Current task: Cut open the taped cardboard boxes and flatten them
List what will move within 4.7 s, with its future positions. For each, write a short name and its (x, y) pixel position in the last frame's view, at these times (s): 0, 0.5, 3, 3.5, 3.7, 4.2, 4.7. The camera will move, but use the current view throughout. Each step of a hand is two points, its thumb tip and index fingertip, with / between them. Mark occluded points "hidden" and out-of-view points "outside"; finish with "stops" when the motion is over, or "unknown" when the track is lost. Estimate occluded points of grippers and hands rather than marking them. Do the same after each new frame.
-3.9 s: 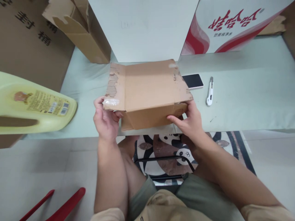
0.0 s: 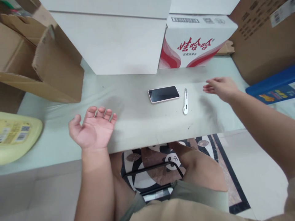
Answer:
taped brown cardboard box: (44, 66) (44, 66) (150, 108) (135, 116) (133, 114) (136, 111) (139, 107)
white utility knife: (185, 102) (185, 102) (185, 102) (185, 102) (185, 102) (185, 107) (186, 115)
left hand: (77, 111)/(91, 111) (12, 136)/(39, 132) (131, 129)/(129, 141) (120, 132)/(122, 116) (119, 130)/(120, 116) (118, 131)/(115, 114) (145, 142)/(142, 134)
right hand: (206, 82)/(206, 84) (62, 95)/(52, 95) (169, 145)/(164, 126) (156, 146)/(150, 134) (172, 123)/(168, 113) (186, 115)/(184, 110) (175, 119)/(185, 112)

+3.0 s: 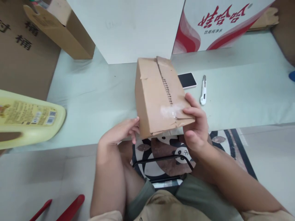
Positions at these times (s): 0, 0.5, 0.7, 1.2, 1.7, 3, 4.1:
taped brown cardboard box: (161, 97) (146, 105) (143, 104) (147, 100) (150, 95) (150, 92) (147, 95)
white utility knife: (203, 91) (203, 91) (203, 91) (202, 96) (205, 103) (200, 148) hidden
left hand: (142, 116)/(140, 129) (132, 117)/(133, 102) (131, 116)/(132, 102) (130, 117)/(126, 99) (157, 130)/(155, 121) (158, 128)/(155, 120) (155, 130)/(144, 116)
right hand: (185, 133)/(179, 113) (169, 134)/(163, 122) (187, 111)/(182, 101) (202, 105)/(200, 100) (192, 107)/(204, 99) (182, 136)/(174, 135) unknown

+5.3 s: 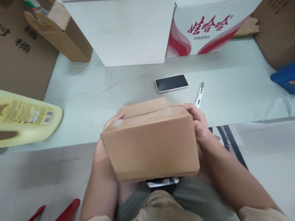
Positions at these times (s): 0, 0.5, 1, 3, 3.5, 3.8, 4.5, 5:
taped brown cardboard box: (152, 141) (157, 144) (157, 143) (137, 108) (123, 124) (139, 125) (150, 127) outside
right hand: (193, 123)/(178, 113) (188, 115)/(174, 116) (190, 109)/(175, 105) (144, 137)/(145, 134) (175, 103)/(178, 96) (172, 106)/(172, 106) (192, 117)/(191, 119) outside

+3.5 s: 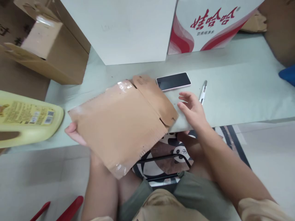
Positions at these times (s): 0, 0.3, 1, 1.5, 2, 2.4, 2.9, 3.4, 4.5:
taped brown cardboard box: (124, 124) (140, 125) (151, 128) outside (246, 23) stops
taped brown cardboard box: (53, 50) (53, 50) (53, 50) (53, 50) (53, 50) (53, 50) (50, 56) (112, 101) (140, 114)
left hand: (71, 120)/(85, 118) (80, 113)/(98, 110) (113, 114)/(118, 110) (120, 107)/(128, 106) (123, 101)/(133, 103) (107, 111)/(105, 109) (80, 109)/(79, 111) (48, 120)/(41, 121) (112, 100)/(105, 91)
right hand: (177, 103)/(180, 95) (174, 106)/(174, 105) (195, 117)/(194, 119) outside (255, 58)/(257, 57) (195, 67)/(192, 67) (41, 72)/(40, 69) (136, 108)/(128, 110) (169, 117)/(168, 101)

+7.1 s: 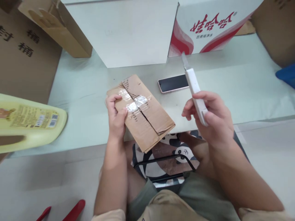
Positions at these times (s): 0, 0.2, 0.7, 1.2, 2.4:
white utility knife: (195, 92) (206, 113) (167, 123) (166, 123) hidden
left hand: (127, 108)/(119, 99) (129, 109)/(121, 100) (129, 113)/(122, 101) (128, 115)/(124, 102) (119, 115)/(113, 104)
right hand: (206, 113)/(192, 99) (185, 134)/(189, 98) (172, 134)/(145, 117) (151, 121)/(150, 115) unknown

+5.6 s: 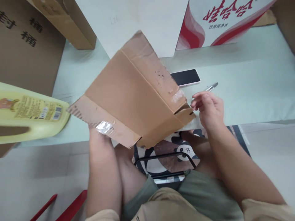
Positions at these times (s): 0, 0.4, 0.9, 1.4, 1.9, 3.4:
taped brown cardboard box: hidden (139, 105) (138, 89) outside outside hidden
open brown cardboard box: (69, 23) (69, 23) (69, 23) (69, 23) (69, 23) (59, 50)
right hand: (202, 93)/(192, 99) (183, 105)/(179, 103) (189, 105)/(184, 108) outside outside (76, 54)/(78, 57)

